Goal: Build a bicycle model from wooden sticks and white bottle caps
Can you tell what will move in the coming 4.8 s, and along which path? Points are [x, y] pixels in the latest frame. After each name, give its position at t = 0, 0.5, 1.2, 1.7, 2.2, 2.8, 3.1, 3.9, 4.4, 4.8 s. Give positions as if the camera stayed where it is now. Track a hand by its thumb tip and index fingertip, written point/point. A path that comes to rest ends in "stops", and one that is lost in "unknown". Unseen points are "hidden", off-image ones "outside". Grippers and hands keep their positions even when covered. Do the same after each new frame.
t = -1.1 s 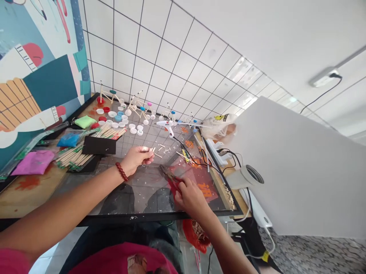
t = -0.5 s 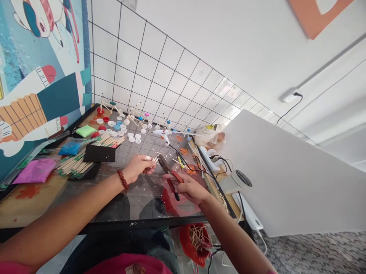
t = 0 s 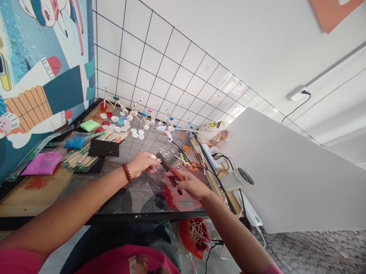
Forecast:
red-handled cutting pliers: [169, 170] [169, 169] [161, 161] [170, 149] [170, 167] [172, 165] [182, 169] stops
short wooden stick: [156, 159] [158, 159] [150, 155] [149, 151] [150, 150] [153, 153] [152, 155] [157, 154] [158, 158] [158, 161]
left hand: [163, 165]/[159, 165] [163, 165]/[159, 166] [157, 159]/[153, 161] [155, 154]/[152, 154] [155, 153]/[153, 152] [159, 157]/[155, 156] [155, 158]/[156, 159] [161, 158]/[159, 161] [159, 159]/[158, 161] [156, 159]/[158, 163]
right hand: [178, 189]/[166, 177] [171, 184]/[170, 178] [167, 172]/[165, 172] [168, 161]/[170, 158] [169, 176]/[174, 170] [172, 167]/[174, 164] [161, 159]/[159, 156] [163, 163]/[161, 165] [162, 161]/[159, 161] [161, 162]/[160, 164]

